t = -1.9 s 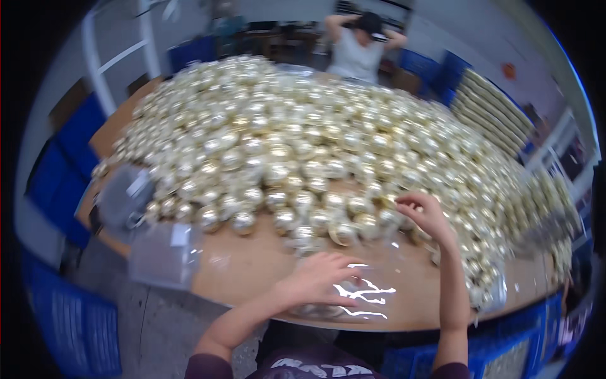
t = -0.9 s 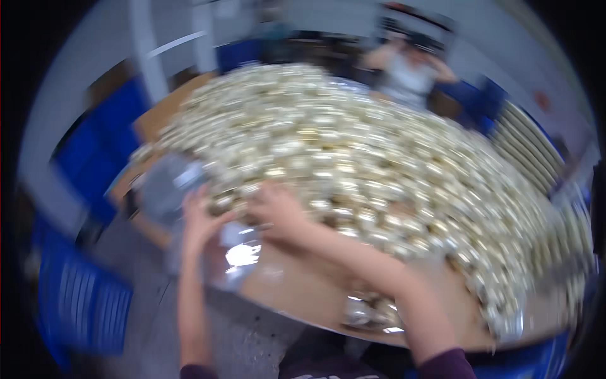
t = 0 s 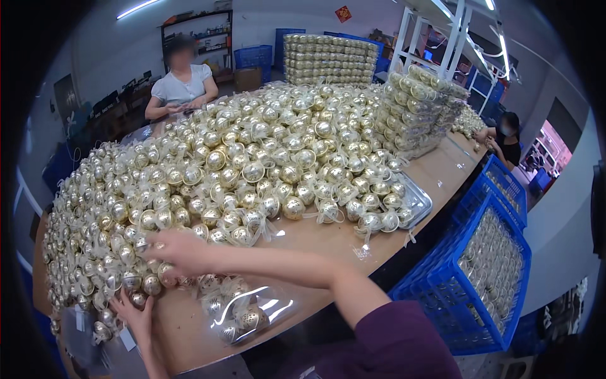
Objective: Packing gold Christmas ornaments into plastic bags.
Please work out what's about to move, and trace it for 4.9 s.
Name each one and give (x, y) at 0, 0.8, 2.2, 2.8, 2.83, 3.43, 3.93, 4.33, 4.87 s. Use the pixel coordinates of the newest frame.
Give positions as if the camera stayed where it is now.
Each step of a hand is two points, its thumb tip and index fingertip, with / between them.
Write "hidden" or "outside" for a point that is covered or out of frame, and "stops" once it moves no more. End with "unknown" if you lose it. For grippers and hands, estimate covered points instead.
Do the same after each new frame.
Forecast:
clear plastic box of gold ornaments: (248, 313) (248, 313) (248, 296) (249, 297) (250, 299) (246, 305) (247, 304) (249, 299) (259, 287)
gold ball ornament: hidden hidden (394, 171) (330, 246) (324, 254) (287, 297) (282, 301) (269, 279) (277, 273)
left hand: (147, 299)/(120, 287) (156, 296)/(131, 282) (258, 303)/(261, 288) (260, 299)/(263, 283) (261, 297)/(264, 282) (262, 297)/(265, 282) (292, 309)/(274, 266) (291, 302)/(222, 301) (259, 296)/(243, 293)
right hand: (172, 272)/(154, 252) (397, 168)/(393, 153) (394, 169)/(391, 160) (333, 259)/(326, 227) (325, 268)/(319, 237) (302, 305)/(280, 284) (294, 297)/(280, 283) (287, 295)/(297, 249) (294, 260)/(293, 241)

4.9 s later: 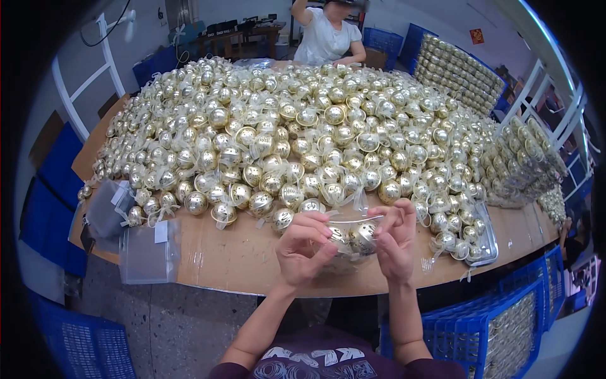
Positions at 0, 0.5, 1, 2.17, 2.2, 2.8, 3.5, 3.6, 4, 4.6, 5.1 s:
clear plastic box of gold ornaments: (347, 242) (347, 242) (342, 250) (348, 249) (349, 250) (347, 260) (352, 242) (351, 242) (424, 203) (536, 134) hidden
left hand: (335, 250)/(322, 241) (331, 242)/(311, 239) (324, 238)/(297, 236) (345, 232)/(338, 215) (351, 230)/(343, 214) (345, 276)/(342, 253) (344, 257)/(332, 225) (340, 255)/(327, 232) (388, 195)/(380, 174) (206, 299)/(184, 262) (176, 291)/(173, 278)
right hand: (386, 234)/(392, 217) (385, 228)/(381, 209) (359, 246)/(359, 228) (358, 230)/(361, 224) (360, 227)/(363, 223) (357, 281)/(355, 259) (356, 256)/(386, 227) (324, 273)/(377, 247) (401, 252)/(453, 209) (542, 140)/(547, 129) (411, 201)/(403, 207)

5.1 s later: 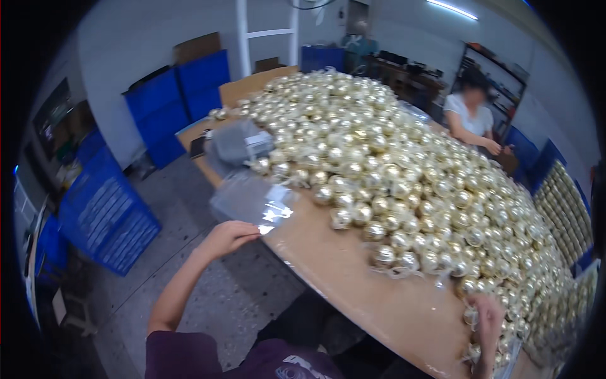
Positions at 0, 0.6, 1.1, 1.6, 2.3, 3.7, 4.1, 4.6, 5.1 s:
clear plastic box with white label: (254, 203) (319, 290) (365, 341) (427, 310) (442, 305) (440, 302) (440, 305) (440, 305) (389, 301)
left hand: (252, 242)/(258, 232) (331, 331)/(343, 322) (356, 339)/(366, 317) (407, 294)/(418, 286) (435, 313)/(431, 284) (441, 294)/(444, 254) (444, 284)/(454, 255) (427, 321)/(443, 307) (364, 262)/(373, 228)
right hand: (479, 300)/(470, 303) (355, 289)/(369, 266) (380, 338)/(406, 317) (470, 321)/(456, 315) (465, 320)/(472, 308) (450, 305)/(458, 300) (464, 295)/(465, 294) (432, 326)/(447, 309) (417, 318)/(436, 299)

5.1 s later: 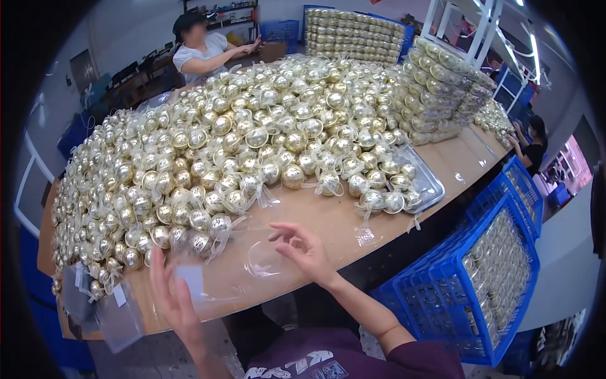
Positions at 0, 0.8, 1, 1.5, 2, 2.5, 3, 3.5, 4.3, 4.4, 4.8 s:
clear plastic box with white label: (232, 275) (269, 277) (270, 279) (281, 278) (278, 281) (278, 279) (276, 278) (280, 284) (269, 281) stops
gold ball ornament: (373, 201) (360, 206) (350, 217) (240, 279) (234, 281) (233, 283) (232, 284) (231, 288) (218, 278) stops
gold ball ornament: hidden hidden hidden hidden (340, 182) (340, 221) (339, 249) (280, 296) (255, 301) (254, 301) (242, 300)
left hand: (178, 280)/(156, 251) (259, 317)/(247, 285) (263, 320)/(250, 288) (276, 320)/(268, 289) (269, 318)/(263, 292) (269, 317)/(262, 291) (269, 317)/(259, 291) (267, 318)/(259, 290) (268, 316)/(231, 279) (266, 316)/(229, 279) (259, 319)/(251, 290)
right hand: (275, 252)/(272, 223) (358, 220)/(369, 195) (355, 227)/(361, 199) (266, 287)/(257, 267) (344, 189)/(335, 170) (360, 226)/(325, 208) (342, 264)/(337, 231) (302, 302)/(274, 280) (269, 308)/(264, 293) (268, 309)/(261, 292) (261, 300)/(256, 292)

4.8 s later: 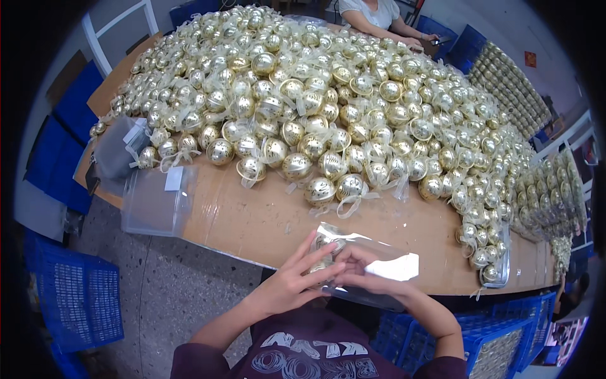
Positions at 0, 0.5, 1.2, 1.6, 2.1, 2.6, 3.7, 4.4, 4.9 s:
clear plastic box with white label: (362, 267) (345, 259) (349, 258) (352, 250) (351, 247) (351, 244) (344, 238) (354, 254) (354, 251)
gold ball ornament: (328, 244) (312, 239) (315, 241) (315, 242) (316, 235) (318, 228) (311, 225) (315, 232) (310, 230)
gold ball ornament: (320, 269) (309, 265) (313, 268) (314, 264) (315, 260) (316, 255) (311, 251) (310, 263) (307, 261)
gold ball ornament: hidden hidden hidden hidden hidden (366, 109) (377, 82) (404, 253) (433, 251)
left hand: (323, 295)/(345, 270) (317, 288)/(330, 260) (319, 288)/(327, 262) (319, 287)/(326, 260) (321, 269)/(330, 250) (320, 275)/(330, 246) (323, 272)/(331, 242) (318, 281)/(326, 251) (317, 279)/(322, 249)
right hand: (338, 279)/(336, 268) (393, 165)/(391, 157) (326, 68)/(334, 56) (317, 81)/(325, 71) (349, 57)/(364, 57) (372, 115)/(363, 103) (373, 90)/(374, 73) (402, 270)/(416, 246) (424, 264)/(442, 242)

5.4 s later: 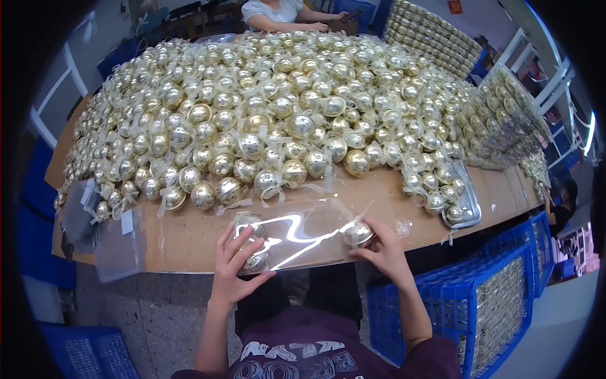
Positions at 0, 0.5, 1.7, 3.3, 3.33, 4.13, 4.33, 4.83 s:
gold ball ornament: (357, 233) (288, 226) hidden (285, 227) (285, 226) hidden hidden hidden
gold ball ornament: hidden hidden (257, 80) (335, 245) (327, 249) (294, 248) (291, 249) hidden
gold ball ornament: hidden hidden hidden (304, 127) (304, 127) (304, 127) (304, 127) (259, 143)
left hand: (270, 273)/(261, 243) (286, 277)/(278, 243) (306, 246)/(303, 235) (294, 244)/(286, 240) (294, 245)/(286, 240) (306, 253)/(300, 229) (307, 251)/(300, 227) (310, 251)/(303, 225)
right hand: (351, 254)/(361, 223) (297, 247)/(297, 216) (254, 85)/(255, 79) (342, 256)/(339, 229) (337, 262)/(330, 235) (352, 163)/(350, 156) (307, 156)/(308, 141) (272, 151)/(252, 129)

